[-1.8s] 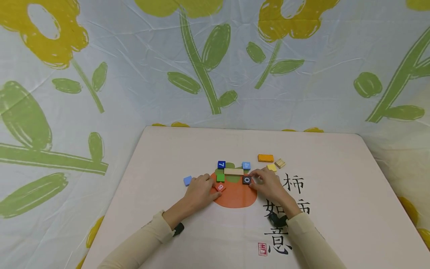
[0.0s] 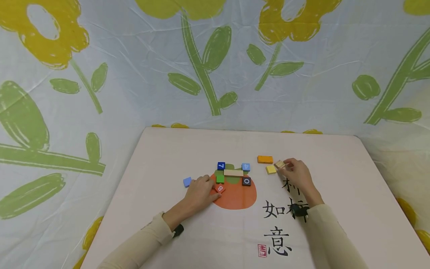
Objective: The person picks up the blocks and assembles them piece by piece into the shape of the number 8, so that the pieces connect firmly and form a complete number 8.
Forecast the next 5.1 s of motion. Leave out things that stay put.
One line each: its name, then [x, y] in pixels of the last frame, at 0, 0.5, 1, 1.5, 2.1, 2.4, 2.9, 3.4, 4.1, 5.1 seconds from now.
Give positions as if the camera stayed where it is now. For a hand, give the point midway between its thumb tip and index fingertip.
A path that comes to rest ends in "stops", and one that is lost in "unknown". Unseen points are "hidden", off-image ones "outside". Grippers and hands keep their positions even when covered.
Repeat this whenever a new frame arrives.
plain wooden square block: [280, 164] [279, 165] [280, 164] [275, 168] [257, 186] [251, 191] [247, 192] stops
right hand: [284, 167] [284, 167] [285, 166] [279, 169] [260, 188] [255, 194] [251, 195] stops

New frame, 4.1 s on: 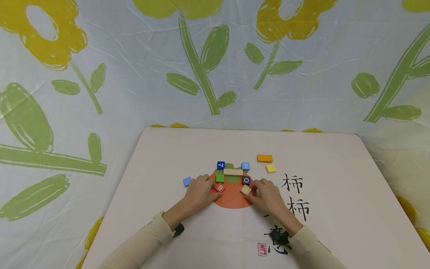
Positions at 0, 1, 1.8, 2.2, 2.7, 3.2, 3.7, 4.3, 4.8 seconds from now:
yellow block with red stripes: hidden hidden [198, 201] [196, 200] [196, 200] [196, 200] [200, 198] [222, 193] [230, 192]
left hand: [218, 194] [219, 194] [200, 192] [196, 200] [194, 203] [195, 202] [198, 200] [221, 195] [229, 195]

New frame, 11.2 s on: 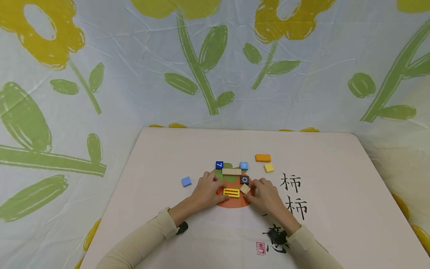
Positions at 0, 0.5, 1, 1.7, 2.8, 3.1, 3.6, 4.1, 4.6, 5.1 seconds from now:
yellow square block: [269, 167] [269, 167] [269, 167] [268, 168] [255, 152] [248, 153] [242, 157] stops
left hand: [229, 195] [229, 194] [229, 194] [229, 194] [229, 194] [228, 195] [228, 195] [228, 195] [228, 194] [223, 188]
right hand: [249, 193] [261, 174] [269, 163] [272, 168] [259, 153] [251, 153] [246, 157] stops

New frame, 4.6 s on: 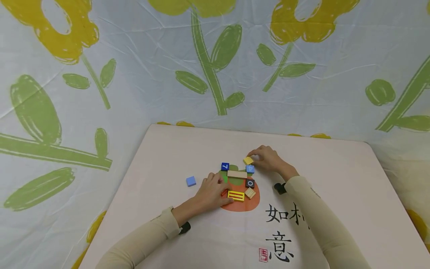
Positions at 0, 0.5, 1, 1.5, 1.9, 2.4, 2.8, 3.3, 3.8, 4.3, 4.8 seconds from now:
plain light blue square block: [191, 181] [191, 181] [191, 181] [191, 180] [191, 180] [191, 180] [193, 175] [204, 160] [215, 155] [223, 154] [224, 154]
left hand: [234, 197] [229, 190] [202, 180] [192, 182] [190, 183] [190, 183] [192, 177] [204, 162] [215, 156] [223, 156] [225, 156]

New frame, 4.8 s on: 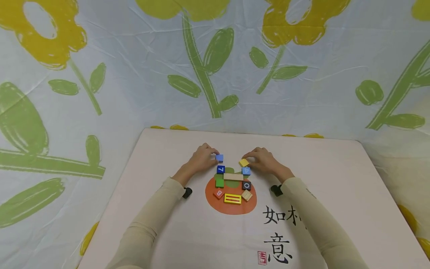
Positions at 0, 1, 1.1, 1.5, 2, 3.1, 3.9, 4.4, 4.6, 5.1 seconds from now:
orange rectangular block: hidden hidden hidden hidden hidden [265, 163] [266, 164] [266, 164] [265, 163] [256, 158]
right hand: [247, 163] [247, 163] [247, 163] [247, 163] [247, 163] [268, 159] [270, 165] [271, 165] [270, 164] [261, 160]

